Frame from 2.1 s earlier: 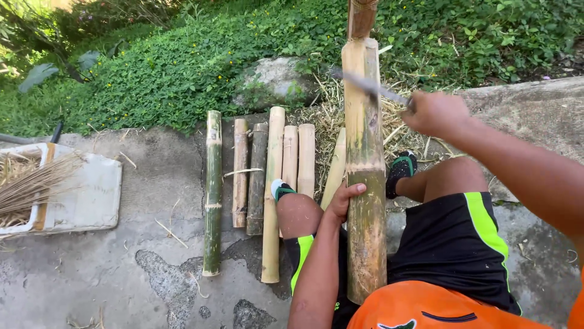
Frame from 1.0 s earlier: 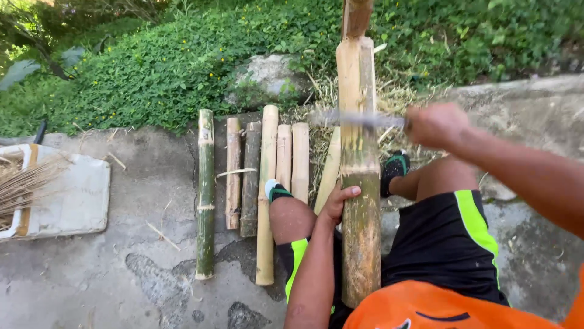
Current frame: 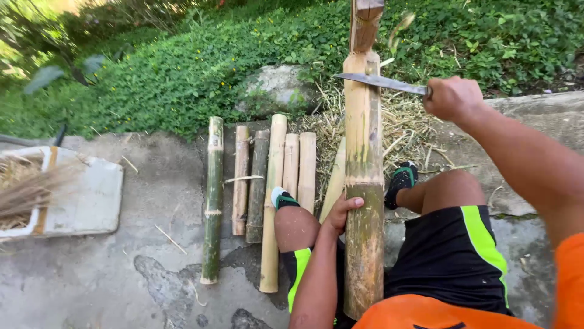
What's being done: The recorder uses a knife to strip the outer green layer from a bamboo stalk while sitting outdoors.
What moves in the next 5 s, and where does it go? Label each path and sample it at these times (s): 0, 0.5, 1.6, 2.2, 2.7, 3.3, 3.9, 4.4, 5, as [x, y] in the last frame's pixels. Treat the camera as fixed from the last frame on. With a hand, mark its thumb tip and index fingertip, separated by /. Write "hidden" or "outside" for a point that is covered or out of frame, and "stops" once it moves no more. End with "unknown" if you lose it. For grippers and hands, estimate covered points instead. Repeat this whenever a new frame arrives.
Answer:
long steel knife: [391, 84] [378, 95] [371, 135] [398, 73] [377, 75] [374, 93] [374, 138] [368, 135] [379, 99]
left hand: [360, 201]/[368, 191] [357, 206]/[368, 191] [356, 206]/[369, 197] [354, 207]/[371, 205] [353, 206]/[377, 205] [349, 208]/[365, 205] [362, 197]/[372, 185] [361, 197]/[371, 183] [360, 200]/[367, 181]
right hand: [424, 93]/[431, 93] [408, 106]/[416, 108] [408, 111]/[406, 114] [437, 90]/[443, 91] [411, 93]/[418, 95] [399, 121]/[408, 118] [395, 157]/[420, 159] [389, 149]/[429, 148] [400, 112]/[435, 120]

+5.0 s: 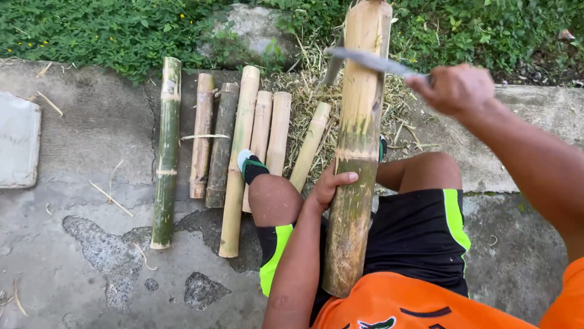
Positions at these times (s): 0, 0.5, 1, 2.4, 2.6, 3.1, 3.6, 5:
long steel knife: [383, 65] [364, 83] [364, 60] [364, 104] [379, 67] [370, 81] [365, 84] [405, 156]
thick half-peeled bamboo stalk: [357, 154] [352, 152] [353, 147] [355, 150] [356, 151] [356, 157] [350, 155] [373, 156]
left hand: [353, 176]/[356, 155] [348, 176]/[353, 154] [347, 175]/[354, 154] [353, 174]/[354, 156] [355, 175]/[356, 158] [355, 181]/[359, 160] [351, 172]/[328, 146] [381, 173]/[364, 152]
right hand: [406, 83]/[436, 97] [393, 79]/[420, 84] [397, 63]/[422, 68] [396, 112]/[442, 116] [406, 95]/[449, 100] [403, 88]/[439, 88] [390, 101]/[414, 106] [403, 179]/[401, 180]

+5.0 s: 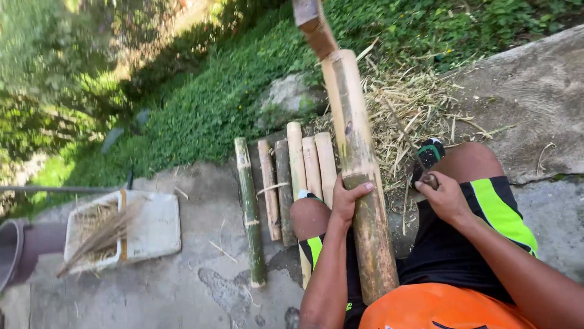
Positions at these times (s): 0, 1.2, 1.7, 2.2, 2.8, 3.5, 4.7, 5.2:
long steel knife: [416, 160] [352, 160] [344, 149] [348, 161] [342, 130] [339, 148] [327, 90] [336, 139]
thick half-peeled bamboo stalk: [360, 173] [348, 182] stops
left hand: [371, 187]/[360, 169] [315, 160]/[326, 162] [306, 152]/[320, 156] [312, 162]/[324, 163] [305, 134]/[318, 136] [302, 143]/[315, 141] [294, 90]/[307, 97] [301, 141]/[314, 145]
right hand: [418, 184]/[422, 185] [381, 170]/[397, 165] [381, 151]/[396, 149] [383, 155]/[397, 154] [379, 136]/[390, 137] [375, 149]/[387, 144] [368, 86]/[378, 91] [372, 137]/[382, 134]

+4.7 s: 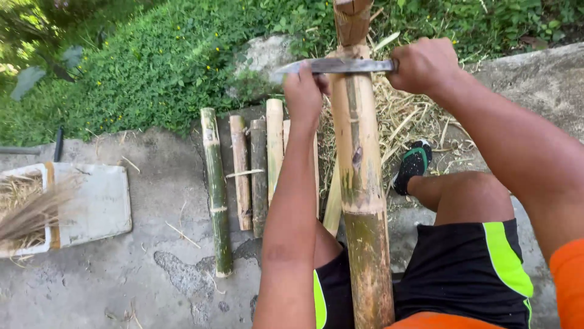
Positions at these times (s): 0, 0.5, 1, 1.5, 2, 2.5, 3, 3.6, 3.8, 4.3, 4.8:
long steel knife: [347, 66] [351, 136] [340, 84] [343, 58] [349, 64] [349, 87] [358, 182] [359, 167] [347, 146] [358, 155] [354, 136]
left hand: [305, 62]/[320, 74] [309, 134]/[323, 140] [301, 80]/[315, 88] [303, 49]/[318, 62] [305, 50]/[319, 61] [304, 120]/[315, 119] [308, 178]/[325, 182] [310, 165]/[325, 172] [299, 142]/[317, 152] [309, 154]/[325, 159] [303, 135]/[322, 143]
right hand: [397, 67]/[407, 76] [394, 138]/[406, 136] [385, 86]/[401, 93] [389, 63]/[404, 71] [390, 68]/[399, 69] [397, 108]/[412, 113] [409, 187]/[421, 184] [410, 165]/[424, 167] [398, 151]/[411, 150] [411, 162]/[418, 157] [400, 142]/[415, 133]

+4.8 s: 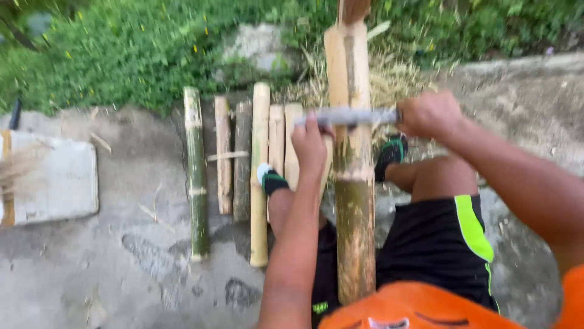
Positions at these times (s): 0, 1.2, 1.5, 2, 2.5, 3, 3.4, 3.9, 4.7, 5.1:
long steel knife: [356, 116] [345, 57] [347, 60] [351, 51] [351, 50] [351, 63] [357, 93] [356, 130] [361, 124] [363, 123]
left hand: [310, 111]/[326, 120] [304, 52]/[319, 66] [306, 56]/[321, 66] [312, 47]/[327, 62] [311, 29]/[322, 44] [313, 49]/[324, 63] [312, 90]/[325, 97] [316, 126]/[331, 133] [319, 118]/[335, 134] [322, 121]/[336, 135]
right hand: [397, 125]/[410, 118] [396, 65]/[406, 74] [396, 71]/[409, 77] [388, 67]/[403, 72] [387, 66]/[392, 68] [383, 79]/[390, 79] [402, 100]/[411, 101] [409, 136]/[421, 138] [406, 142]/[415, 137] [409, 129]/[418, 131]

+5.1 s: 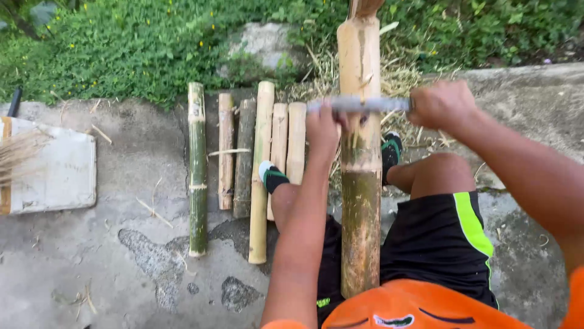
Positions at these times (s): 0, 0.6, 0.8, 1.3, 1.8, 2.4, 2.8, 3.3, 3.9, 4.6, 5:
long steel knife: [367, 104] [355, 54] [358, 103] [352, 88] [352, 78] [352, 79] [352, 61] [355, 74] [357, 68] [380, 91] [361, 129]
thick half-peeled bamboo stalk: [360, 164] [360, 164] [360, 164] [360, 164] [360, 164] [360, 164] [360, 164] [360, 164] [375, 168] [372, 162] [370, 165]
left hand: [326, 101]/[339, 117] [313, 46]/[325, 59] [314, 99]/[327, 107] [310, 83]/[325, 90] [313, 70]/[327, 77] [310, 71]/[322, 81] [311, 55]/[323, 62] [317, 72]/[322, 74] [396, 199]/[344, 165] [391, 195]/[344, 161] [388, 195]/[343, 162]
right hand: [412, 111]/[421, 112] [404, 66]/[413, 69] [406, 106]/[418, 108] [401, 93]/[411, 97] [398, 78]/[413, 83] [398, 78]/[408, 78] [405, 56]/[418, 65] [401, 75]/[409, 78] [405, 72]/[413, 77] [417, 91]/[422, 94] [408, 124]/[411, 123]

